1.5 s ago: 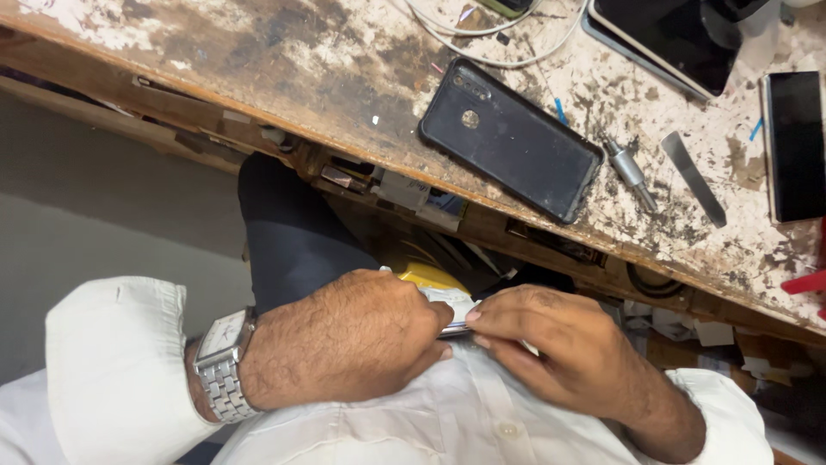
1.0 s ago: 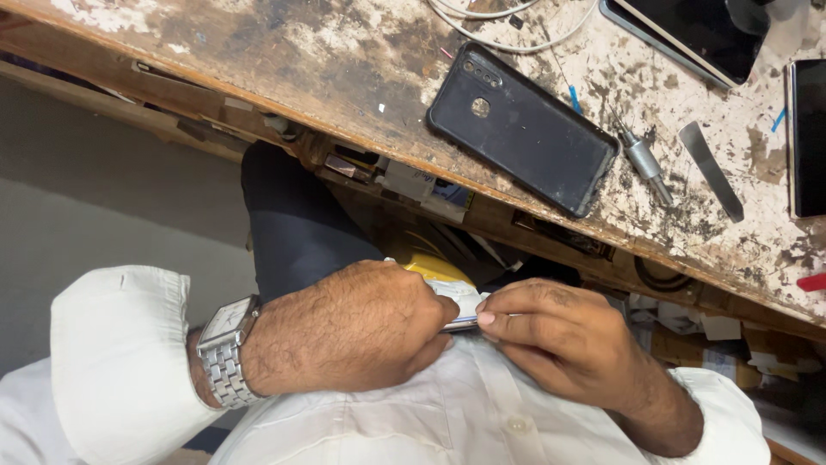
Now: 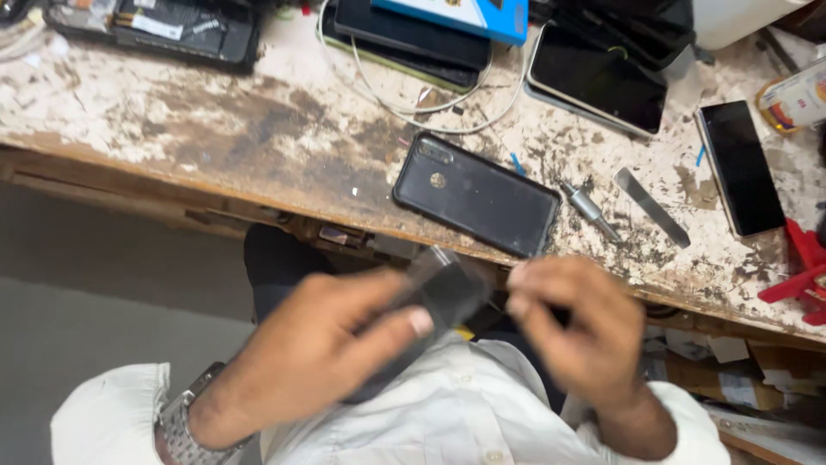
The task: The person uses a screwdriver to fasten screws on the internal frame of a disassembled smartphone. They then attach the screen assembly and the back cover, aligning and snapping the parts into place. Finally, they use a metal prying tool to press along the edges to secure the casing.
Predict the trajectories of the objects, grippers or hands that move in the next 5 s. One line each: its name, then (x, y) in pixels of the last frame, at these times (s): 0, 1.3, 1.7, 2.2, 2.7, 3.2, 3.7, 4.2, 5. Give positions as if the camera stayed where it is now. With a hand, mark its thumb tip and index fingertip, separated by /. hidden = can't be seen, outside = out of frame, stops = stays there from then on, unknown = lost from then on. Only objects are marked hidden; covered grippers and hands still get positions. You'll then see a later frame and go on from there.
black Vivo smartphone: (416, 316) (386, 119) (388, 111) (371, 111) (374, 112) (380, 111) (386, 117) (383, 120) (371, 143)
left hand: (413, 319)/(420, 299) (367, 116)/(375, 76) (375, 111)/(372, 61) (371, 120)/(336, 55) (372, 118)/(338, 57) (376, 116)/(347, 60) (378, 120)/(357, 68) (380, 125)/(356, 71) (351, 153)/(403, 64)
right hand: (506, 295)/(515, 278) (528, 156)/(515, 142) (516, 146)/(507, 134) (507, 143)/(501, 132) (503, 141)/(493, 132) (505, 143)/(497, 132) (506, 145)/(498, 134) (511, 149)/(501, 139) (469, 200)/(470, 188)

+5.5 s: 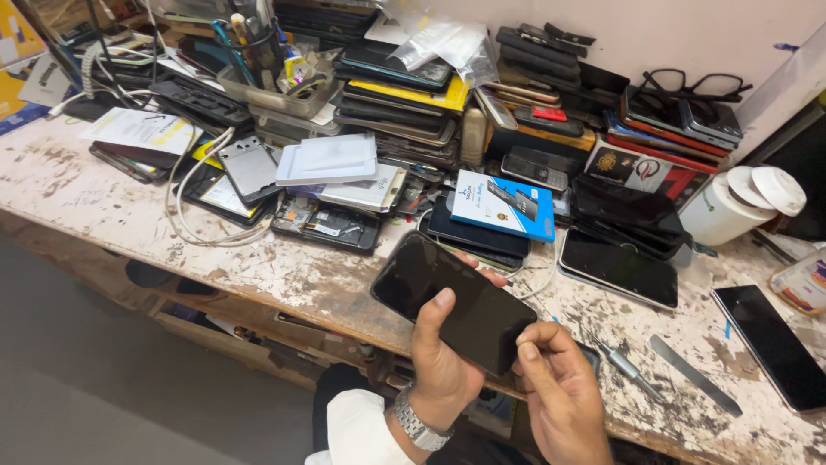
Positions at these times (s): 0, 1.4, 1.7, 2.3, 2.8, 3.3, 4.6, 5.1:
black Vivo smartphone: (453, 304) (464, 300) (449, 306) (433, 317) (475, 311) (501, 306) (547, 385) (541, 386)
left hand: (443, 293)/(469, 263) (457, 287)/(475, 264) (445, 300)/(466, 273) (429, 313)/(449, 283) (468, 302)/(491, 276) (496, 294)/(521, 271) (551, 393)/(541, 368) (548, 400)/(539, 374)
right hand: (526, 350)/(523, 340) (525, 348)/(522, 341) (516, 366)/(512, 359) (496, 385)/(492, 384) (527, 386)/(523, 381) (550, 383)/(546, 380) (628, 363)/(613, 357) (614, 367)/(602, 363)

